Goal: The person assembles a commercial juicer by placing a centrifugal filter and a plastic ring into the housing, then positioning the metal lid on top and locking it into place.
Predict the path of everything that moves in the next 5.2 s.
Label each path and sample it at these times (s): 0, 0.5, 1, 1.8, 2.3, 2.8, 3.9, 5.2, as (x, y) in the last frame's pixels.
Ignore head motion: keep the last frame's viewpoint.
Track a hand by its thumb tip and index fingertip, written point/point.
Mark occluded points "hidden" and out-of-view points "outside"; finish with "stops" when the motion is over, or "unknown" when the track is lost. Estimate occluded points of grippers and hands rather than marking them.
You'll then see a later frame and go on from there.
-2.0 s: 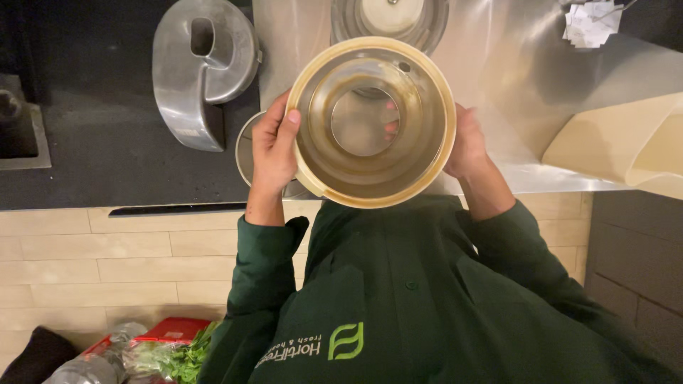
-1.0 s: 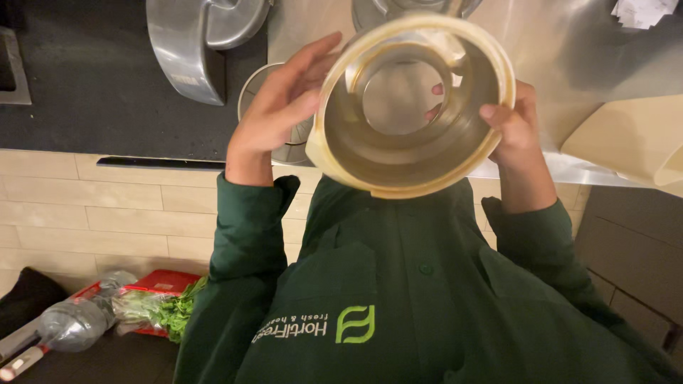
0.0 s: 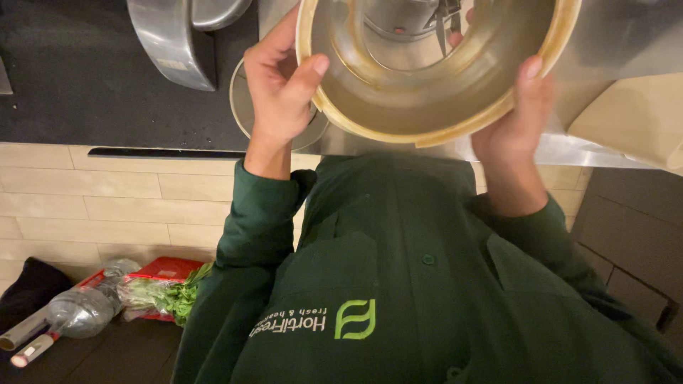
round juicer bowl with cream rim: (432, 37) (463, 44) (413, 69) (452, 51) (483, 39) outside outside outside
conical mesh filter basket: (277, 100) (277, 100) (277, 100) (277, 100) (277, 100) (277, 100) (277, 100) outside
left hand: (328, 62)/(321, 11) (361, 103)/(328, 32) (344, 61)/(352, 13) (346, 70)/(349, 9) (366, 105)/(366, 47) outside (275, 2)/outside unknown
right hand: (533, 71)/(498, 26) (507, 44)/(515, 24) (549, 56)/(477, 32) (518, 62)/(486, 28) (605, 53)/(521, 43) outside outside (469, 29)/outside

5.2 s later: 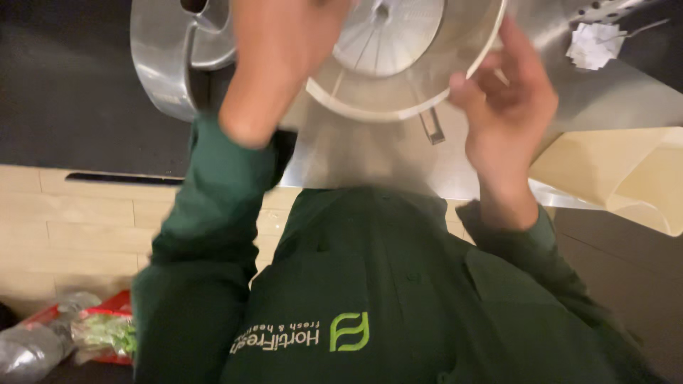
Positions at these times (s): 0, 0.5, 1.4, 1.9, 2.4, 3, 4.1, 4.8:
conical mesh filter basket: (393, 32) (408, 4) outside outside outside outside stops
right hand: (451, 83)/(480, 45) (468, 30)/outside (421, 36)/(439, 21) (448, 21)/(445, 10) (451, 27)/(425, 7) (444, 25)/outside (422, 48)/(440, 15) (423, 49)/(440, 17)

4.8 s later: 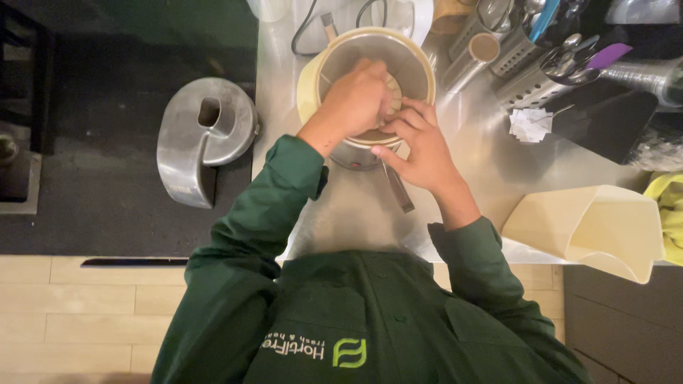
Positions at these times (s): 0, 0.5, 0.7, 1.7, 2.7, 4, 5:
metal juicer lid with feed chute: (205, 134) (205, 134) (205, 134) (205, 134) (297, 71) (345, 104) (352, 100)
left hand: (383, 104)/(378, 102) (375, 88)/(376, 86) (374, 87)/(371, 87) (275, 82)/(245, 67) (304, 116)/(296, 49) unknown
right hand: (374, 152)/(384, 131) (374, 151)/(384, 131) (372, 152)/(385, 128) (361, 145)/(374, 126) (378, 154)/(400, 122) (367, 169)/(436, 108) (377, 163)/(438, 115)

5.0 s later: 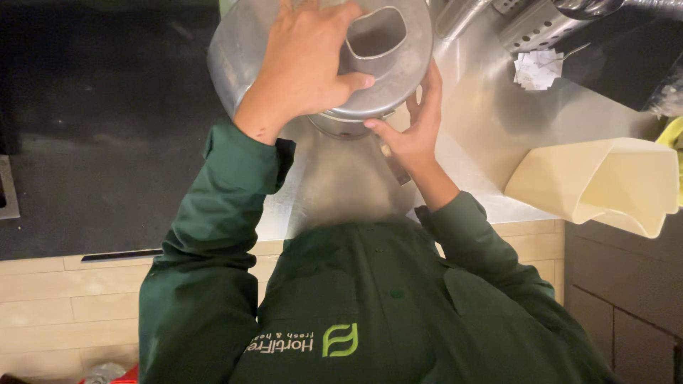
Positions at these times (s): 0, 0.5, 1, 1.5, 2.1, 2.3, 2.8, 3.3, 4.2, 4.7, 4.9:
metal juicer lid with feed chute: (326, 53) (324, 58) (324, 59) (323, 63) (312, 59) (312, 59) (312, 59) (312, 59) (331, 36) (326, 11) (325, 13)
metal juicer base with locking clamps: (344, 126) (344, 126) (344, 126) (344, 126) (344, 126) (344, 126) (344, 126) (344, 126) outside outside outside
left hand: (365, 82)/(356, 19) (363, 84)/(362, 16) (360, 85)/(362, 18) (359, 86)/(322, 26) (394, 174)/(404, 158) (396, 146)/(388, 127) (379, 132)/(348, 105) (276, 120)/(245, 108) outside outside outside
right hand: (363, 125)/(428, 59) (371, 120)/(427, 60) (377, 119)/(425, 60) (400, 69)/(425, 24) (388, 155)/(394, 130) (378, 142)/(388, 134) (364, 136)/(374, 131) (378, 136)/(408, 87) (378, 94)/(443, 21) (375, 75)/(450, 4) (372, 73)/(451, 3)

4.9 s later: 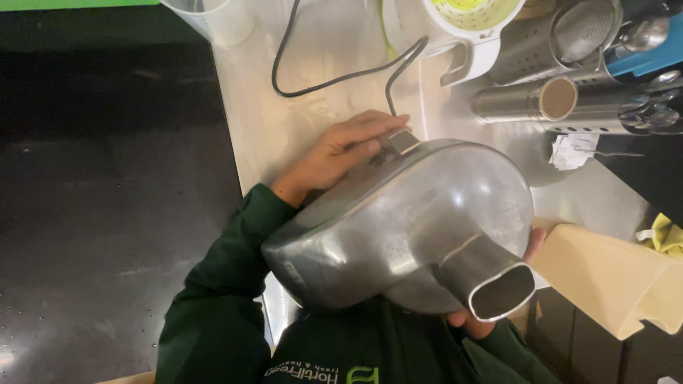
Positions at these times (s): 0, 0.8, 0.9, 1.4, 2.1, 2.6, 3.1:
metal juicer lid with feed chute: (408, 226) (417, 173) (417, 184) (399, 165) (398, 141) hidden hidden
metal juicer base with locking clamps: (357, 171) (403, 275) (416, 295) (440, 288) (435, 234) (419, 252) (419, 252)
left hand: (382, 147)/(409, 119) (347, 260)/(348, 219) (385, 292)/(370, 237) (390, 262)/(366, 201) (382, 200)/(345, 139) (357, 246)/(337, 215) (339, 305)/(332, 279)
right hand: (463, 315)/(548, 263) (498, 231)/(471, 193) (491, 234)/(459, 197) (444, 273)/(449, 192) (436, 214)/(448, 135) (431, 244)/(431, 231) (515, 310)/(582, 357)

